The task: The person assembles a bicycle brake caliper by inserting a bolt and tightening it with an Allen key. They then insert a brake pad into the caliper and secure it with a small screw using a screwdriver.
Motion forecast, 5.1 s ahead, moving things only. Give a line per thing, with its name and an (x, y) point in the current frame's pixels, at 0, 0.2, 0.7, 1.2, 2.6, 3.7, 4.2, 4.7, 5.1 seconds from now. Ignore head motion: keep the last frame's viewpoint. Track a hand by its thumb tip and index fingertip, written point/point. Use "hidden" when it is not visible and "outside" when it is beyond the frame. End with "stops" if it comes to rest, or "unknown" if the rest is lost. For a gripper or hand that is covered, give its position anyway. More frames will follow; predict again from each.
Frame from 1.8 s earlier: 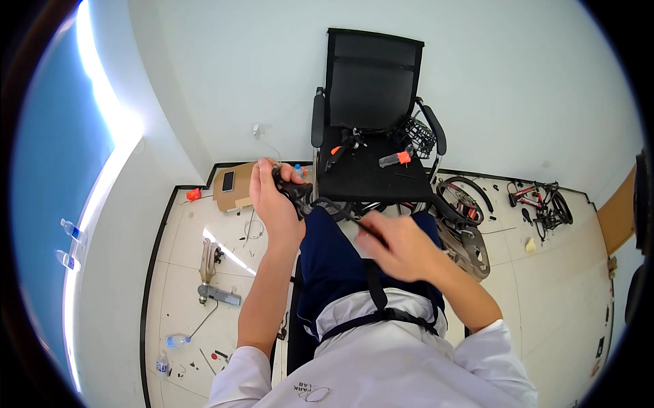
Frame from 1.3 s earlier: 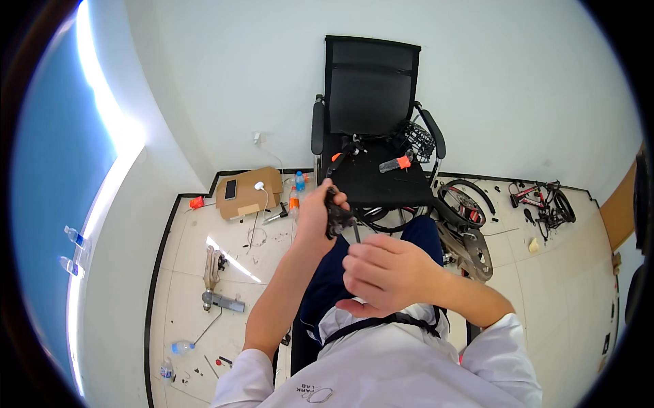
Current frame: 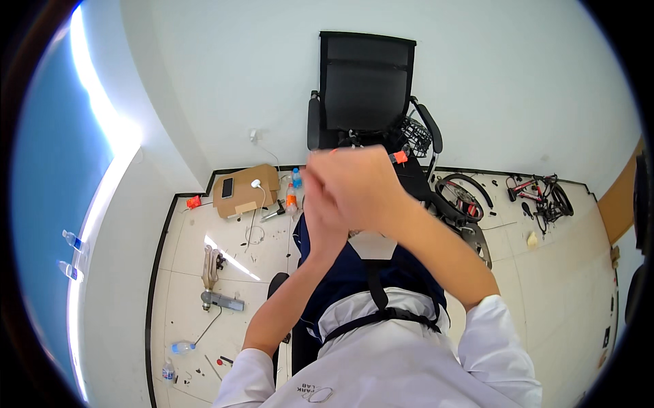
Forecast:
black bicycle brake caliper: (345, 208) (347, 207) (293, 189) (343, 194) (316, 180) (339, 207) (301, 186) (327, 203) (332, 204)
black Allen key: (368, 213) (369, 210) (336, 231) hidden (329, 232) (356, 207) (340, 245) (345, 231) (349, 221)
left hand: (327, 178)/(336, 186) (328, 179)/(336, 190) (262, 165)/(275, 171) (335, 171)/(341, 185) (297, 158)/(311, 167) (329, 175)/(335, 187) (279, 164)/(294, 172) (313, 163)/(323, 178) (340, 186)/(344, 198)
right hand: (313, 184)/(325, 181) (338, 153)/(351, 162) (336, 263)/(352, 263) (318, 277)/(334, 265) (331, 270)/(340, 262) (326, 150)/(336, 172) (329, 238)/(334, 255) (333, 271)/(335, 252) (299, 201)/(311, 194)

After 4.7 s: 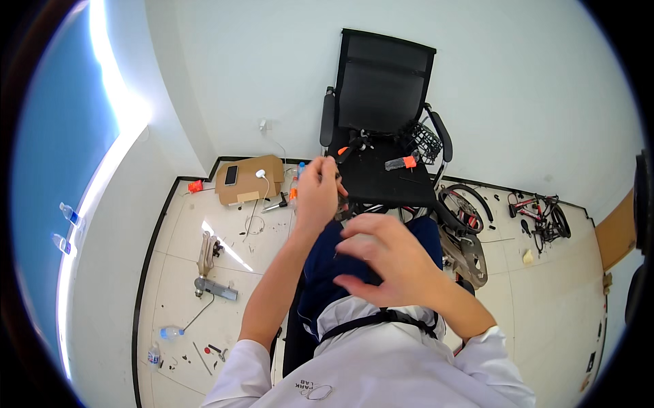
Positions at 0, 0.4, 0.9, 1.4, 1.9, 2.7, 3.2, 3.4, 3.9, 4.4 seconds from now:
black bicycle brake caliper: (340, 199) (346, 200) (354, 202) (329, 195) (349, 195) (347, 208) (329, 187) (323, 187) (352, 198) hidden
black Allen key: (357, 229) (359, 220) (362, 211) (348, 184) hidden hidden (351, 231) (340, 210) (363, 200) (356, 166)
left hand: (331, 158)/(338, 174) (355, 184)/(357, 196) (349, 179)/(354, 191) (320, 161)/(328, 178) (330, 164)/(341, 176) (331, 158)/(330, 173) (311, 152)/(324, 169) (302, 149)/(319, 166) (338, 166)/(342, 182) (332, 163)/(337, 177)
right hand: (346, 268)/(351, 249) (317, 194)/(329, 189) (335, 161)/(343, 179) (350, 148)/(359, 146) (352, 131)/(361, 150) (330, 196)/(333, 196) (333, 291)/(353, 287) (338, 252)/(347, 247) (366, 174)/(358, 186) (337, 161)/(347, 173)

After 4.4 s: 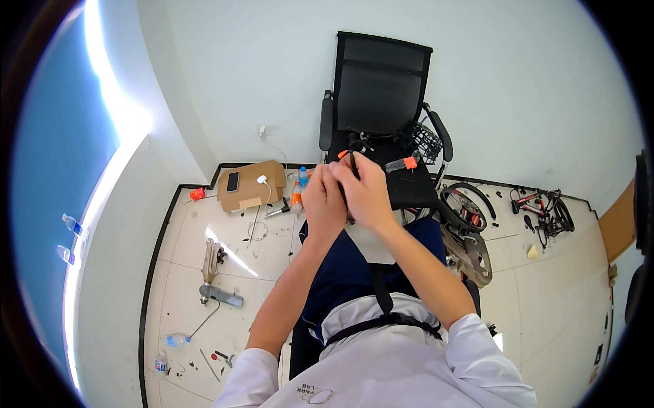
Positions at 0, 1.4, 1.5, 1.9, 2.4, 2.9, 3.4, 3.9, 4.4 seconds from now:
black bicycle brake caliper: hidden (352, 205) (352, 203) (317, 191) (343, 196) (332, 195) (321, 195) (351, 204) (317, 194)
black Allen key: (354, 171) (360, 184) (360, 190) (338, 239) (357, 190) (358, 187) (360, 183) (361, 179) (358, 231)
left hand: (330, 169)/(336, 183) (330, 170)/(339, 182) (328, 169)/(338, 180) (293, 157)/(308, 174) (328, 167)/(336, 185) (320, 165)/(330, 181) (302, 158)/(315, 175) (332, 168)/(342, 181) (296, 157)/(310, 171)
right hand: (334, 168)/(345, 179) (359, 163)/(337, 170) (349, 164)/(334, 170) (334, 279)/(329, 256) (364, 203)/(342, 183) (344, 243)/(346, 207) (349, 255)/(345, 233) (354, 180)/(335, 166) (365, 241)/(355, 226)

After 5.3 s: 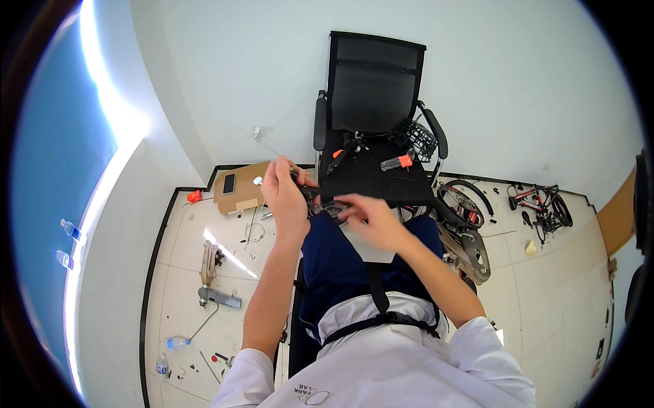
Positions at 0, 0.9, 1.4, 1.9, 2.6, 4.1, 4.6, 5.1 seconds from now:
black bicycle brake caliper: (308, 194) (308, 192) (331, 197) (284, 179) (337, 194) (330, 198) (314, 179) (355, 194)
black Allen key: (339, 212) (347, 219) (367, 225) (339, 229) hidden hidden (357, 250) (373, 202)
left hand: (281, 158)/(297, 172) (279, 158)/(297, 172) (340, 168)/(341, 185) (304, 156)/(296, 171) (361, 189)/(347, 194) (347, 184)/(338, 194) (334, 166)/(325, 175) (368, 196)/(361, 194)
right hand: (351, 220)/(341, 200) (354, 220)/(359, 233) (350, 190)/(362, 188) (349, 251)/(352, 264) (352, 248)/(354, 232) (358, 225)/(361, 233) (354, 301)/(368, 283) (367, 162)/(371, 176)

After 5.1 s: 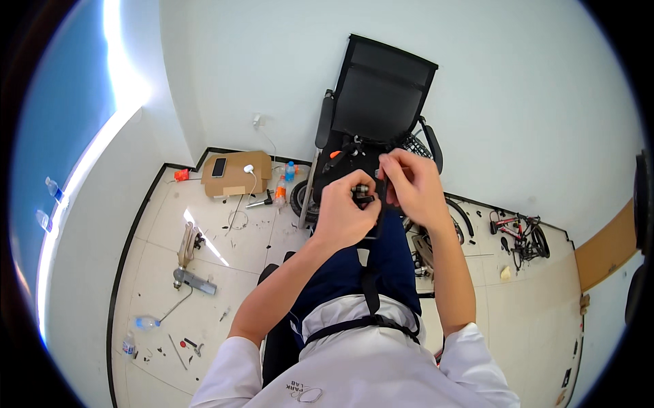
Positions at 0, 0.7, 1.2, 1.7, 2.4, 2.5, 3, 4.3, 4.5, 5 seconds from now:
black bicycle brake caliper: (362, 196) (348, 192) (341, 187) (329, 173) (340, 183) (339, 184) (319, 172) (350, 191) stops
black Allen key: (382, 206) (372, 200) (371, 190) (369, 190) (366, 190) (363, 183) (350, 234) (374, 194) stops
left hand: (373, 200)/(368, 197) (365, 192)/(357, 194) (359, 182)/(350, 188) (350, 169)/(339, 171) (360, 179)/(349, 182) (356, 182)/(348, 184) (342, 167)/(333, 169) (362, 190)/(355, 191) (359, 184)/(352, 186) (366, 188)/(355, 191)
right hand: (383, 167)/(384, 181) (377, 150)/(372, 172) (372, 171)/(374, 180) (330, 239)/(334, 226) (373, 176)/(362, 176) (363, 179)/(358, 172) (349, 275)/(349, 253) (376, 187)/(367, 176) (371, 240)/(360, 221) (395, 181)/(386, 157)

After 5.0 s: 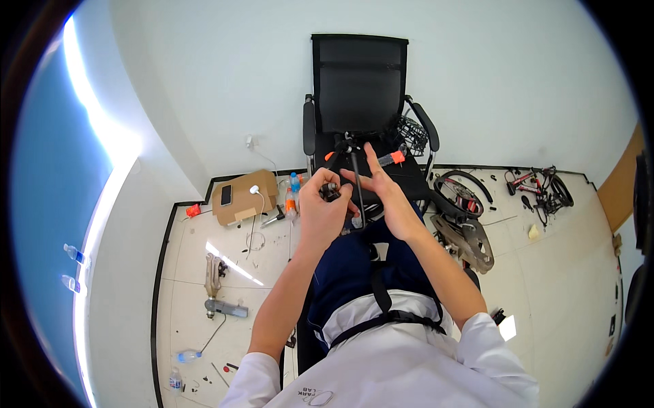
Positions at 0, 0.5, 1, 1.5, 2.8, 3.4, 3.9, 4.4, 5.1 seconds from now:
black bicycle brake caliper: (329, 193) (310, 186) (318, 186) (338, 193) (323, 190) (320, 190) (317, 190) (319, 192) (321, 194)
black Allen key: (359, 189) (354, 230) (348, 243) hidden (352, 229) (355, 232) (357, 235) (358, 230) (361, 223)
left hand: (350, 186)/(339, 191) (333, 176)/(323, 179) (335, 181)/(327, 183) (358, 196)/(351, 196) (343, 182)/(333, 185) (359, 198)/(356, 194) (338, 178)/(328, 182) (353, 195)/(349, 190) (339, 180)/(330, 180)
right hand: (374, 172)/(365, 149) (369, 251)/(355, 233) (347, 287)/(332, 258) (349, 220)/(332, 193) (360, 218)/(350, 239) (352, 214)/(334, 179) (361, 235)/(366, 244) (344, 216)/(335, 194) (365, 240)/(378, 234)

